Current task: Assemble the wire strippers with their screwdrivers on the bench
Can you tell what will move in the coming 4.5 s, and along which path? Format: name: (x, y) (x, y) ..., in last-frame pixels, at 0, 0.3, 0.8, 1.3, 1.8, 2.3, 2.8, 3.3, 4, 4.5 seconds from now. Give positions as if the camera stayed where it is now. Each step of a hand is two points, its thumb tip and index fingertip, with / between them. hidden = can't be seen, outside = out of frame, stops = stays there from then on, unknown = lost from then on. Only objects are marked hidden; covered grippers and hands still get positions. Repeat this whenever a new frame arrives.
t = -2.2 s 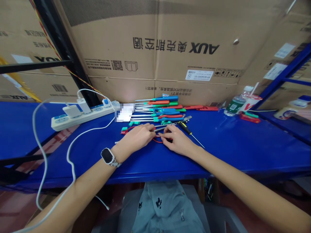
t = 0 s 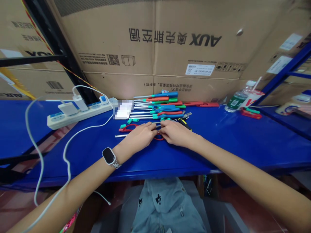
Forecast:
left hand: (154, 133)/(154, 136) (154, 138)/(154, 138) (154, 139)/(155, 138) (153, 139)/(156, 135) (151, 139)/(156, 136) (152, 139)/(155, 135) (152, 140)/(156, 135) (152, 140)/(156, 136) (152, 140)/(157, 134) (151, 137)/(155, 131)
right hand: (162, 133)/(162, 137) (161, 133)/(163, 137) (160, 133)/(162, 137) (161, 132)/(161, 136) (161, 133)/(162, 136) (161, 133)/(161, 135) (160, 139)/(156, 136) (160, 137)/(156, 136) (164, 139)/(161, 135) (167, 140)/(165, 137)

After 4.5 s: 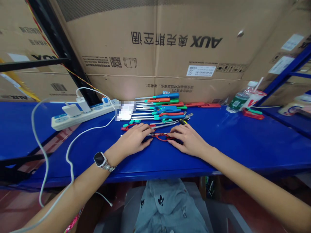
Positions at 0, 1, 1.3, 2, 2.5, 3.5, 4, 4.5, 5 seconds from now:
red lighter cover shell: (137, 126) (137, 126) (137, 126) (137, 126) (146, 127) (161, 119) (175, 130) (163, 156) (163, 156)
left hand: (152, 138)/(157, 132) (148, 121)/(150, 123) (146, 106)/(147, 108) (130, 117)/(133, 118) (148, 129)/(148, 127) (161, 122)/(162, 120) (164, 135)/(165, 130) (155, 118)/(155, 121) (156, 120)/(156, 123)
right hand: (169, 141)/(167, 138) (171, 125)/(168, 127) (166, 121)/(163, 122) (137, 118)/(136, 119) (164, 118)/(162, 118) (169, 116)/(166, 120) (179, 133)/(177, 127) (174, 117)/(173, 124) (171, 123)/(170, 121)

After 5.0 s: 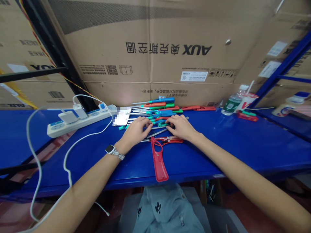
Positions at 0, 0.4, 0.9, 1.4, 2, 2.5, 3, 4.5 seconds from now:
red lighter body with metal nozzle: (163, 140) (163, 140) (161, 140) (145, 142) (148, 143) (148, 143) (153, 142) (153, 142)
red lighter cover shell: (158, 161) (158, 161) (163, 155) (152, 117) (148, 123) (145, 128) stops
green plastic trigger: (162, 125) (162, 125) (162, 125) (166, 122) (150, 134) (147, 132) (151, 135) (151, 140)
left hand: (152, 125)/(151, 128) (158, 134)/(158, 133) (170, 163)/(164, 147) (153, 115)/(148, 119) (152, 137)/(153, 133) (145, 134)/(147, 135) (148, 136)/(152, 136) (148, 138)/(149, 140)
right hand: (167, 127)/(166, 125) (166, 125)/(167, 124) (164, 125)/(165, 126) (168, 122)/(169, 124) (151, 132)/(153, 133) (157, 144)/(155, 141) (150, 132)/(153, 138) (159, 138)/(156, 133)

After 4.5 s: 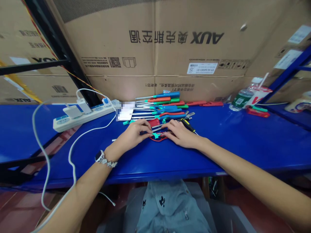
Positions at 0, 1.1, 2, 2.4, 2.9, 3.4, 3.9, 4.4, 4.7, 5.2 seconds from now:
left hand: (153, 134)/(154, 135) (157, 135)/(155, 136) (157, 134)/(157, 136) (156, 137)/(156, 137) (156, 136)/(155, 139) (155, 142)/(156, 142) stops
right hand: (165, 134)/(160, 129) (164, 134)/(159, 130) (164, 134)/(160, 131) (164, 134)/(160, 131) (158, 136)/(159, 132) (161, 138)/(160, 138) (160, 137)/(162, 138) (162, 135)/(160, 136) (162, 135)/(159, 136) (160, 135)/(157, 136)

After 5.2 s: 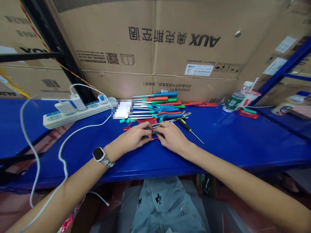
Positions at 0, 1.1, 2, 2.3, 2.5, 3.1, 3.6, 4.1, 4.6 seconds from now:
right hand: (157, 134)/(154, 134) (159, 136)/(156, 135) (159, 135)/(158, 138) (161, 135)/(156, 136) (161, 135)/(155, 134) (161, 135)/(157, 137) (161, 135)/(157, 138) (160, 135)/(158, 134) (161, 134)/(160, 135)

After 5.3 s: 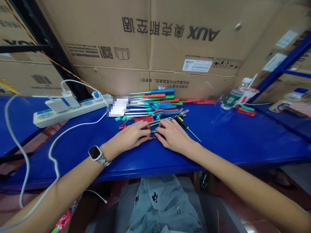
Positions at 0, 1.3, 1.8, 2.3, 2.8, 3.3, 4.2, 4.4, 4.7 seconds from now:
red lighter body with metal nozzle: (154, 135) (159, 134) stops
red lighter cover shell: (142, 120) (136, 121) (136, 114) (168, 120) (167, 125) (165, 132) (167, 133) stops
green plastic trigger: (154, 132) (162, 133) stops
left hand: (152, 137)/(150, 140) (119, 113)/(126, 114) (129, 109)/(131, 113) (160, 114)/(161, 116) (156, 118)/(156, 119) (154, 117)/(150, 125) (165, 140)/(161, 132) stops
right hand: (156, 134)/(159, 136) (140, 121)/(139, 119) (140, 113)/(142, 114) (167, 123)/(161, 117) (163, 133)/(160, 121) (164, 138)/(162, 132) (167, 137)/(166, 132) stops

